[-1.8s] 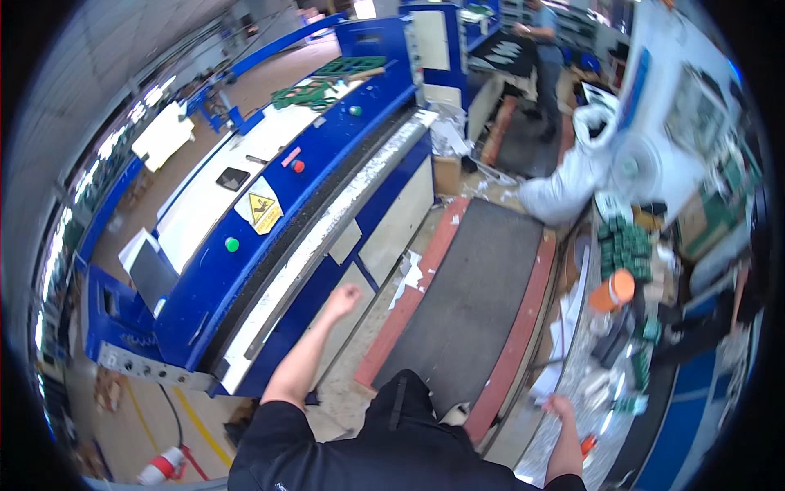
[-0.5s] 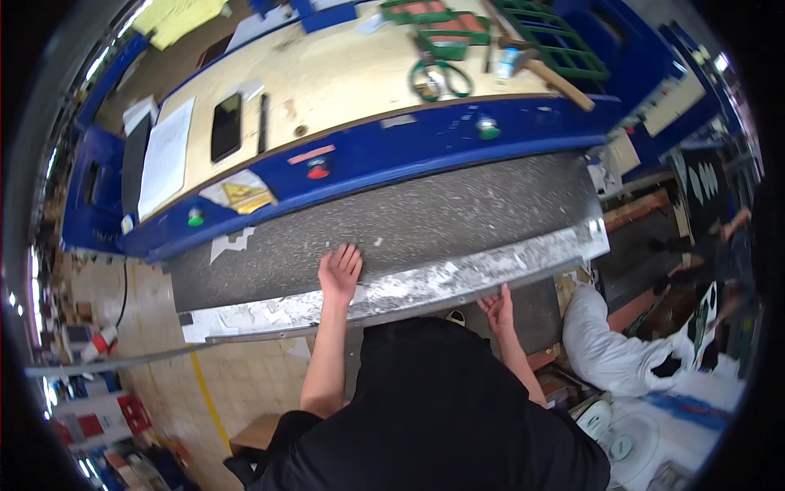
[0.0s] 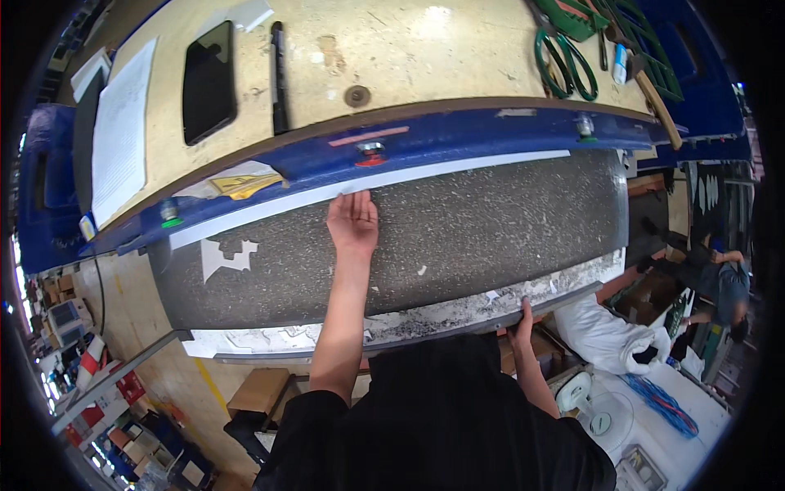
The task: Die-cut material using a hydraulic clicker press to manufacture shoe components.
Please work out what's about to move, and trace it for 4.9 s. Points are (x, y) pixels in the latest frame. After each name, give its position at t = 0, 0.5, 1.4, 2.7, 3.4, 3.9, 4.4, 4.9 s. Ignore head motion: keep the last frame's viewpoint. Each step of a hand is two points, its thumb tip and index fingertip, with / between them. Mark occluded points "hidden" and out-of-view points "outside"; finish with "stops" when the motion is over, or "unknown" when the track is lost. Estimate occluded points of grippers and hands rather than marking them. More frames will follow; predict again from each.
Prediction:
sliding press table with dark cutting board: (411, 258) (380, 248) stops
large white material sheet: (368, 182) (359, 193) (322, 191) (353, 215) (399, 215) (382, 214) (369, 219) (369, 219)
white material scrap: (226, 258) (226, 258) (226, 258) (238, 345) stops
green cutting die with red foam: (570, 15) (570, 15) (570, 15) (570, 15) (570, 15) (570, 15) outside (697, 65)
left hand: (337, 194)/(351, 192) (348, 197)/(350, 207) (261, 258)/(234, 249) (276, 340)/(262, 336) (220, 286)/(203, 281) (247, 275)/(217, 269) (366, 274)/(347, 252) (364, 266)/(344, 243)
right hand: (526, 299)/(514, 293) (523, 294)/(521, 311) (417, 183)/(412, 171) (431, 243)/(426, 242) (456, 257)/(452, 259) (573, 115)/(571, 136) outside (716, 72)/(684, 28)

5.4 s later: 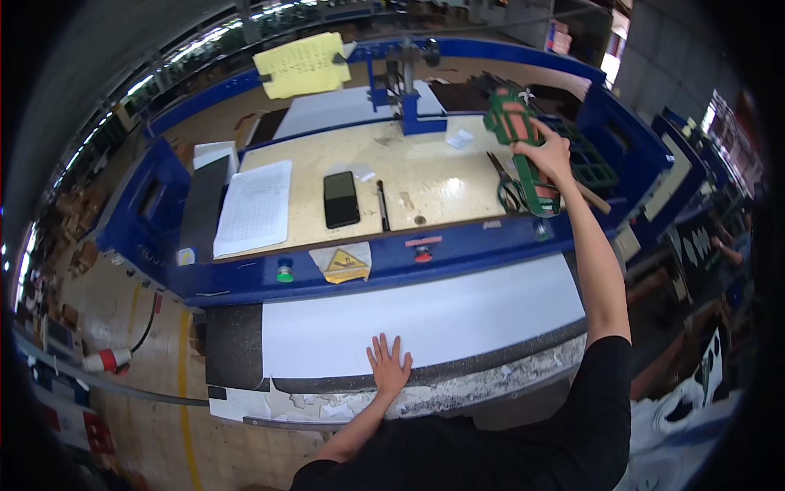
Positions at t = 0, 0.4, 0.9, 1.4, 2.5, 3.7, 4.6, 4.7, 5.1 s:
white material scrap: (280, 401) (280, 401) (280, 401) (280, 401) (280, 401) (280, 401) (280, 401) (280, 401) (277, 384)
green cutting die with red foam: (522, 145) (510, 158) (517, 161) stops
green rectangular grid cutting die: (579, 153) (579, 153) (579, 153) (579, 153) (579, 153) (596, 157) (567, 369) (522, 365) (425, 329)
left hand: (411, 354)/(400, 337) (410, 352)/(400, 336) (411, 354)/(401, 338) (336, 344)/(339, 341) (309, 351)/(308, 344) (343, 382)/(333, 383) (270, 357)/(253, 348) (261, 374)/(246, 367) (294, 390)/(275, 387)
right hand: (524, 151)/(539, 122) (501, 156)/(512, 138) (433, 183)/(443, 180) (405, 193)/(417, 195) (468, 189)/(469, 181) (599, 159)/(603, 171) (555, 383)/(560, 402) (516, 377)/(522, 394) (409, 345)/(424, 364)

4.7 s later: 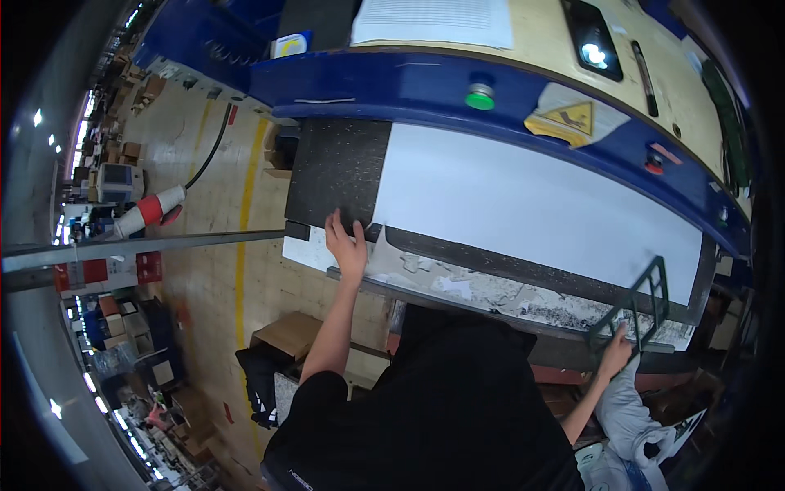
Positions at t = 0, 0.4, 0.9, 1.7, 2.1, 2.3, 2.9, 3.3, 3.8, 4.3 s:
white material scrap: (386, 254) (380, 240) (435, 228) (737, 350) hidden hidden hidden hidden hidden hidden
green rectangular grid cutting die: (630, 314) (581, 228) (561, 218) (561, 218) (561, 218) (561, 218) (511, 200) (519, 202) (506, 191) (456, 186)
left hand: (358, 221)/(339, 209) (397, 247)/(371, 237) (438, 223)/(432, 224) (621, 284)/(628, 267) (580, 266)/(579, 255) (488, 203)/(477, 194) (446, 211)/(441, 211) (451, 210)/(447, 207) (447, 194)/(442, 187) (417, 198)/(412, 197)
right hand: (624, 325)/(614, 342) (559, 239)/(560, 266) (473, 273)/(477, 258) (708, 363)/(708, 363) (700, 289)/(700, 286) (619, 291)/(617, 284) (527, 224)/(550, 189) (601, 309)/(647, 311) (571, 271)/(588, 264) (505, 209)/(511, 185)

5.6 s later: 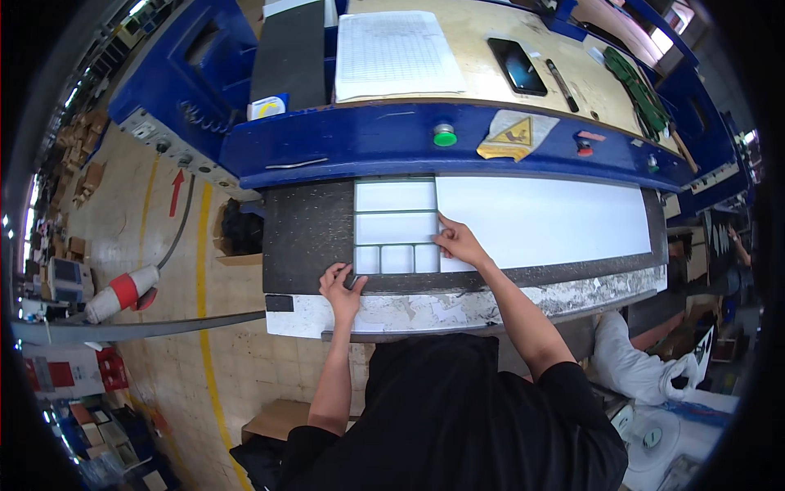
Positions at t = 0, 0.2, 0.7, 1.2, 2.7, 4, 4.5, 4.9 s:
left hand: (366, 280)/(352, 267) (365, 279)/(351, 266) (365, 279)/(351, 264) (365, 280)/(352, 266) (153, 121)/(152, 116) stops
right hand: (435, 238)/(438, 214) (435, 236)/(438, 212) (436, 237)/(439, 212) (435, 239)/(439, 215) (528, 229)/(521, 224) (482, 225)/(474, 226) stops

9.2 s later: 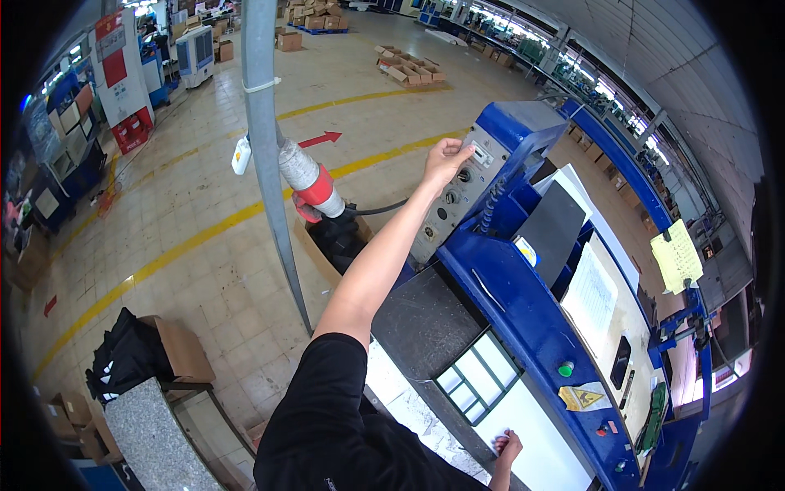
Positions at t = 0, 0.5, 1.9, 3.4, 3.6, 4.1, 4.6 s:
sliding press table with dark cutting board: (472, 426) (472, 426) (472, 426) (480, 430) (487, 421) (515, 403) (510, 396)
left hand: (471, 146)/(460, 143) (470, 148)/(459, 147) (469, 147)/(458, 144) (397, 426)/(397, 423) (409, 415)/(409, 412) (457, 378)/(449, 378) (459, 375)/(456, 372)

